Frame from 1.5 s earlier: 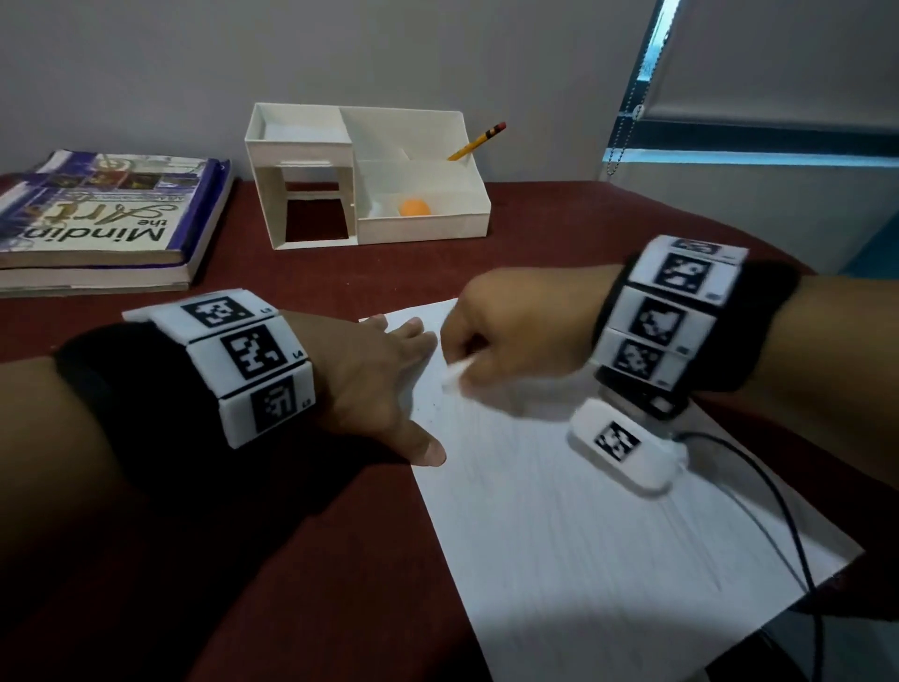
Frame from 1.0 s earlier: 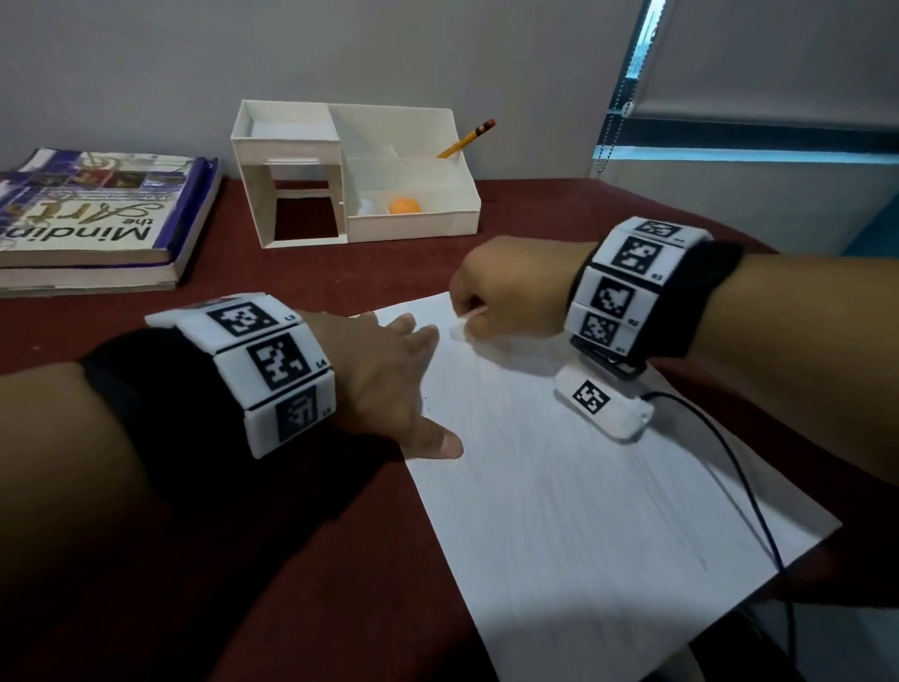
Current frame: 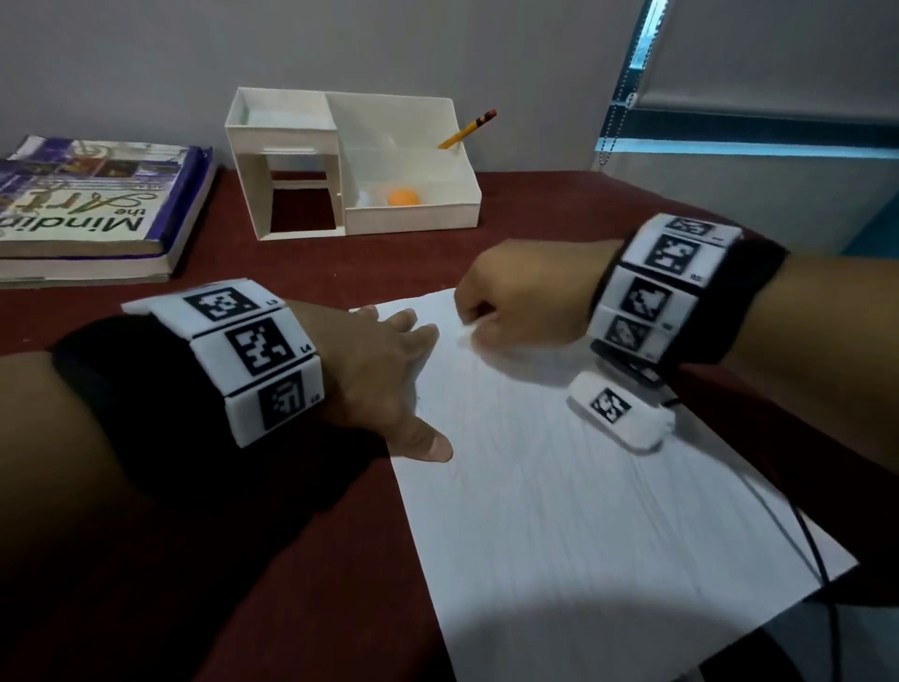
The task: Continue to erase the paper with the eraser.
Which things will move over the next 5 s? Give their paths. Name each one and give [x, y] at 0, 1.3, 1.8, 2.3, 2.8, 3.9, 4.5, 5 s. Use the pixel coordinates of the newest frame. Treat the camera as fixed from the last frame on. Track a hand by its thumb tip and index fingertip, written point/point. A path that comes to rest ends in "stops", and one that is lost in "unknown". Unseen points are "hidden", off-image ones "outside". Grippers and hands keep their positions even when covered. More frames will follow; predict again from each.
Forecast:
small white eraser: [468, 336] [469, 379] [472, 359] [476, 327] [507, 313] [508, 340] [522, 326] [489, 357]
left hand: [450, 453]/[431, 330] [467, 445]/[472, 341] [468, 452]/[470, 332] [464, 447]/[447, 319] [494, 430]/[446, 367] [500, 433]/[482, 324] [498, 434]/[479, 324] [498, 435]/[491, 325]
right hand: [468, 331]/[483, 339] [468, 372]/[477, 373] [470, 353]/[491, 358] [475, 326]/[493, 332] [498, 308]/[520, 311] [506, 340]/[528, 342] [518, 327]/[539, 332] [495, 352]/[510, 353]

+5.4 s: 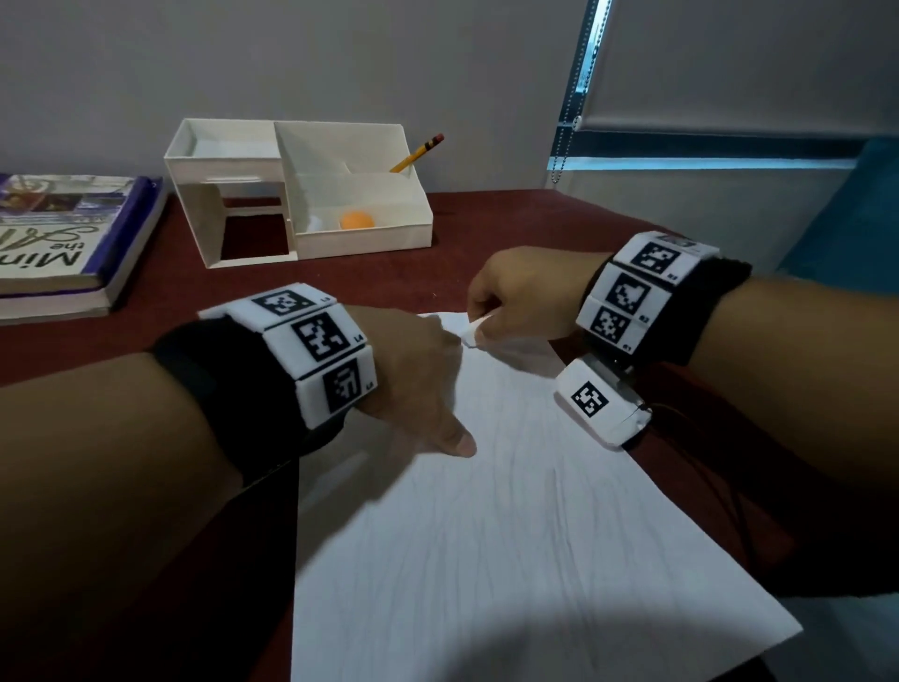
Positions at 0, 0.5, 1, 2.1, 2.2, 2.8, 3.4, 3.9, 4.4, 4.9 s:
small white eraser: [472, 333] [465, 392] [486, 348] [483, 396] [491, 363] [484, 334] [461, 403] [463, 351] [464, 399] [485, 348]
left hand: [471, 443]/[437, 362] [471, 451]/[463, 345] [468, 448]/[449, 339] [463, 456]/[448, 334] [462, 451]/[445, 332] [442, 449]/[423, 364] [467, 455]/[465, 346] [465, 452]/[458, 336] [466, 458]/[456, 343] [464, 454]/[448, 341]
right hand: [466, 334]/[481, 333] [464, 391]/[487, 387] [476, 350]/[497, 350] [479, 391]/[501, 388] [484, 366]/[506, 363] [483, 330]/[497, 328] [460, 395]/[478, 391] [451, 356]/[477, 356] [463, 393]/[481, 389] [476, 347]/[492, 348]

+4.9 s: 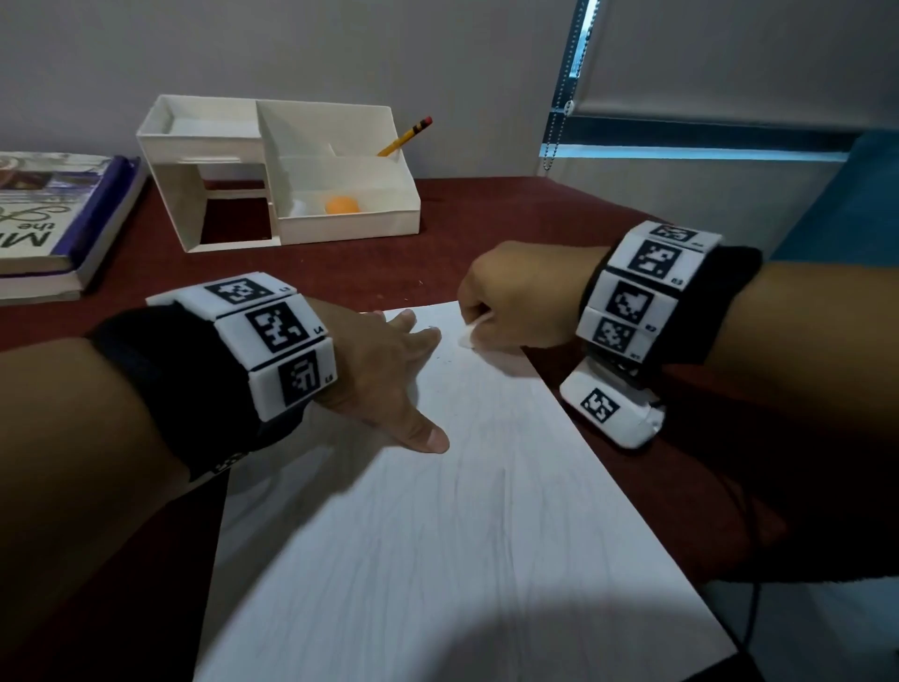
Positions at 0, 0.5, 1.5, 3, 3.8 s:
small white eraser: [471, 335] [445, 390] [455, 383] [499, 397] [502, 344]
left hand: [447, 442]/[433, 328] [448, 443]/[447, 338] [477, 445]/[472, 349] [478, 451]/[469, 324] [479, 449]/[468, 328]
right hand: [461, 334]/[478, 335] [440, 388]/[458, 379] [452, 384]/[463, 379] [495, 394]/[515, 391] [494, 351]/[515, 350]

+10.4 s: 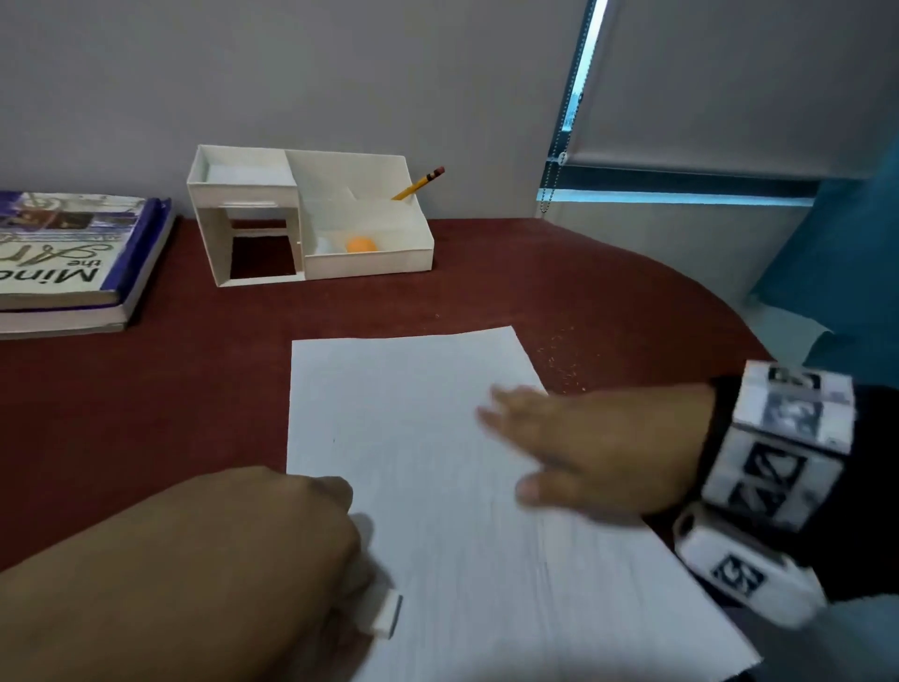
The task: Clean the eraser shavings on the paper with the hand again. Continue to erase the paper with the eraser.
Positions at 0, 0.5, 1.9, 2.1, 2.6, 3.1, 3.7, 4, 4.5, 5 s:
small white eraser: hidden [401, 522] [375, 436] [386, 387] [372, 377] [392, 444] [389, 427] [387, 431] [389, 395] [414, 398]
right hand: [516, 493]/[485, 411] [491, 435]/[513, 413] [372, 420]/[392, 417] [383, 386]/[399, 384] [366, 371]/[386, 370] [392, 429]/[410, 428] [389, 412]/[411, 414] [385, 420]/[411, 416] [389, 386]/[412, 390] [410, 397]/[434, 399]

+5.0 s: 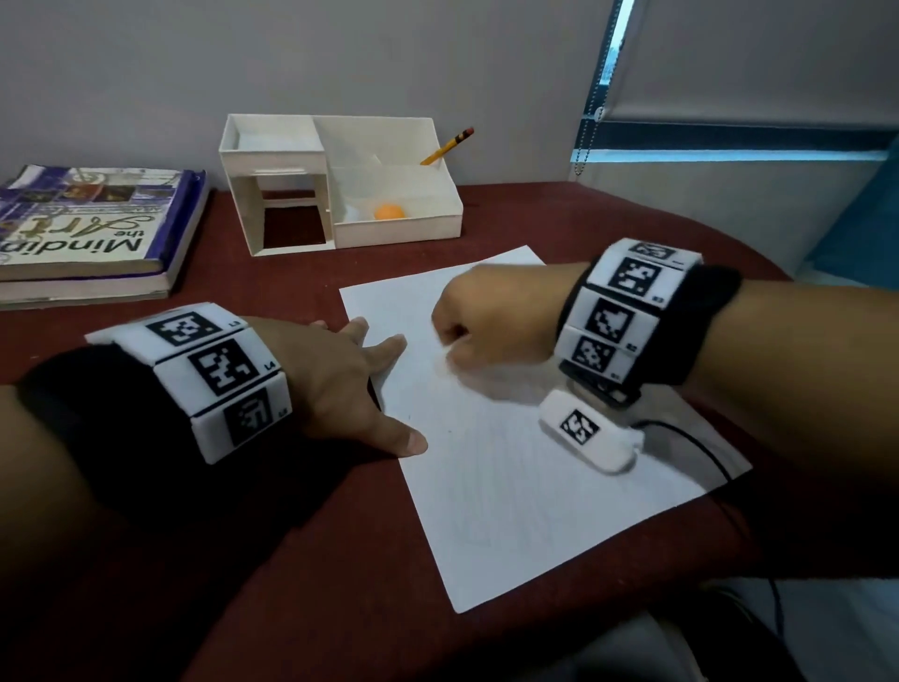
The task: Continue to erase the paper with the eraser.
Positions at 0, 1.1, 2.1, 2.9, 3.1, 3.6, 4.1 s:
small white eraser: [444, 361] [454, 358] [500, 330] [476, 359] [489, 346] [481, 382] [521, 322]
left hand: [424, 444]/[402, 333] [422, 447]/[402, 333] [453, 436]/[449, 327] stops
right hand: [441, 360]/[464, 362] [454, 355]/[479, 356] [502, 333]/[518, 337] [484, 352]/[503, 358] [486, 348]/[505, 347] [487, 368]/[507, 370] [520, 322]/[542, 327]

